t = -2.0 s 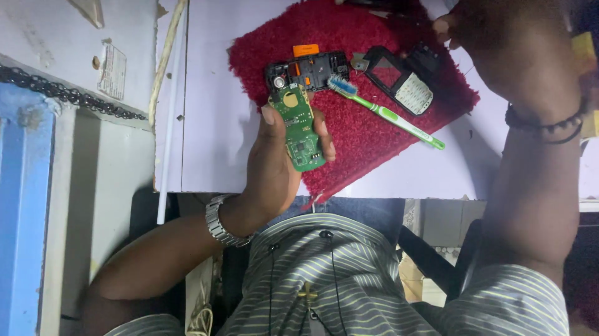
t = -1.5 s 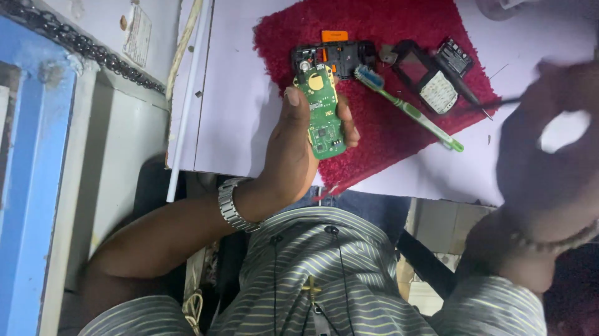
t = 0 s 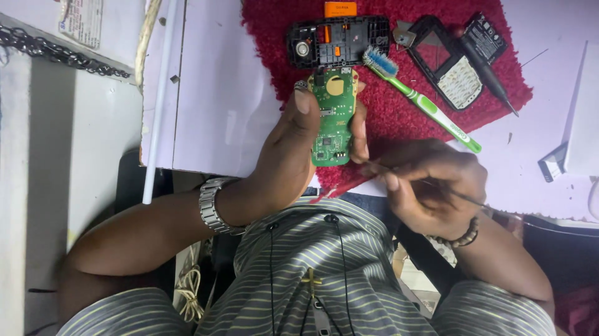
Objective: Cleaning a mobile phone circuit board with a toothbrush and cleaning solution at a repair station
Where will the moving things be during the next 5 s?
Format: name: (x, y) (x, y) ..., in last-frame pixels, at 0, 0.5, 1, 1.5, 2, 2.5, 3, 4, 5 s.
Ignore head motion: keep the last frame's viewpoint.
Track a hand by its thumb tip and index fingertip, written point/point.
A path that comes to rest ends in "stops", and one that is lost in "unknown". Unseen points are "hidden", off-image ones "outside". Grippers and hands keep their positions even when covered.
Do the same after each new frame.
metal tweezers: (426, 184) (430, 158) (429, 156) (427, 154) (425, 156) (427, 160) (428, 162) (425, 161) (410, 156)
left hand: (304, 97)/(364, 106) (345, 113)/(355, 113) (346, 113)/(357, 115) (344, 109)/(353, 117) (344, 112)/(353, 118) (346, 112)/(355, 115) (345, 112)/(355, 112) (343, 111)/(355, 111) (330, 119)/(342, 113)
right hand: (387, 176)/(389, 183) (386, 153)/(393, 144) (383, 149)/(379, 140) (379, 148)/(374, 142) (376, 149)/(374, 142) (375, 152)/(373, 145) (373, 152)/(372, 147) (371, 154)/(369, 152) (367, 158)/(388, 132)

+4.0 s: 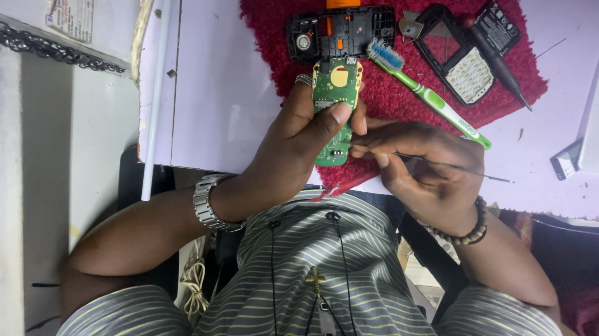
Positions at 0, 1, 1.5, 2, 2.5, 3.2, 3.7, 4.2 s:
green phone circuit board: (335, 112) (334, 110) (327, 126) (321, 121) (319, 121) (321, 119) stops
metal tweezers: (430, 161) (414, 154) (404, 140) (440, 156) (406, 170) (401, 182) (395, 183) (391, 186)
left hand: (343, 108)/(357, 108) (329, 117)/(342, 110) (341, 134)/(351, 106) (333, 111)/(365, 83) (334, 110)/(373, 87) (340, 109)/(374, 98) (342, 107)/(372, 103) (343, 108)/(372, 102)
right hand: (373, 153)/(371, 150) (369, 157)/(392, 130) (364, 147)/(377, 126) (452, 189)/(417, 105) (384, 171)/(385, 157) (371, 163)/(387, 171) (370, 166)/(385, 173) (366, 165)/(373, 172)

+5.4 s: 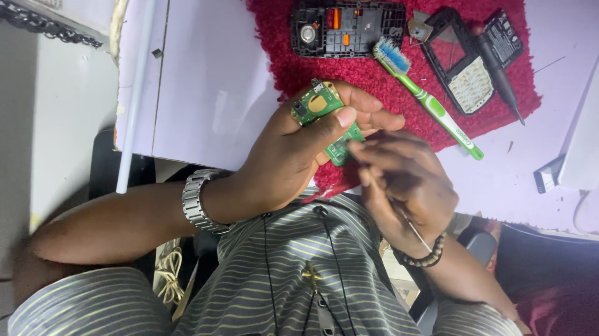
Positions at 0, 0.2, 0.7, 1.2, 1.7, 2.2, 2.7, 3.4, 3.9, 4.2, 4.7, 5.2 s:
metal tweezers: (389, 197) (387, 197) (387, 196) (385, 197) (383, 200) (376, 203) (373, 203) (383, 203) (379, 202) (377, 202) (383, 207) (378, 206)
right hand: (362, 170)/(378, 191) (362, 171)/(374, 186) (363, 171)/(369, 182) (362, 170)/(381, 192) (361, 178)/(372, 189) (354, 181)/(364, 192) (349, 181)/(356, 192) (357, 180)/(371, 194) (358, 174)/(373, 195) (358, 178)/(370, 192) (356, 183)/(365, 191) (351, 180)/(364, 197)

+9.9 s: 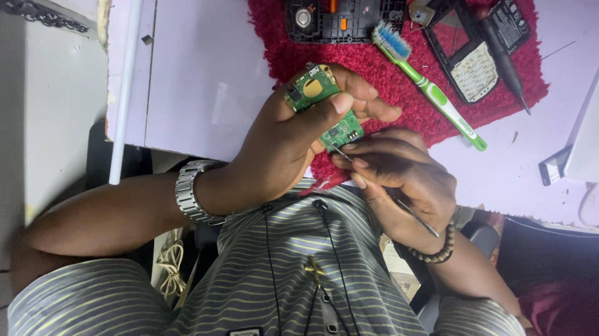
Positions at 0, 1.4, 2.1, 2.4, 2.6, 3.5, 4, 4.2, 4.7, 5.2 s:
green phone circuit board: (325, 108) (332, 126) stops
metal tweezers: (386, 191) (419, 182) (408, 195) (402, 196) stops
left hand: (346, 99)/(372, 100) (356, 122)/(387, 122) (355, 120)/(385, 120) stops
right hand: (356, 179)/(358, 172) (376, 177)/(368, 168) (352, 174)/(356, 175) (348, 175)/(354, 175) stops

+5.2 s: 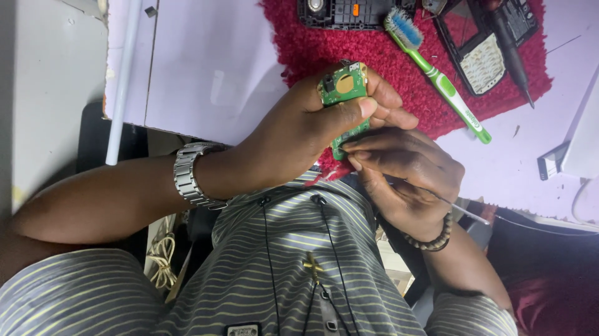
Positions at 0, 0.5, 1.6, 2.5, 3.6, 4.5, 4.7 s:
metal tweezers: (414, 185) (413, 187) (417, 176) (413, 178) (416, 176) (432, 178) (427, 183)
right hand: (358, 164)/(360, 162) (357, 166)/(360, 163) (381, 156)/(392, 156) (375, 158)/(386, 155) (378, 154)/(395, 158) (393, 153)/(408, 158) (388, 159)/(399, 162)

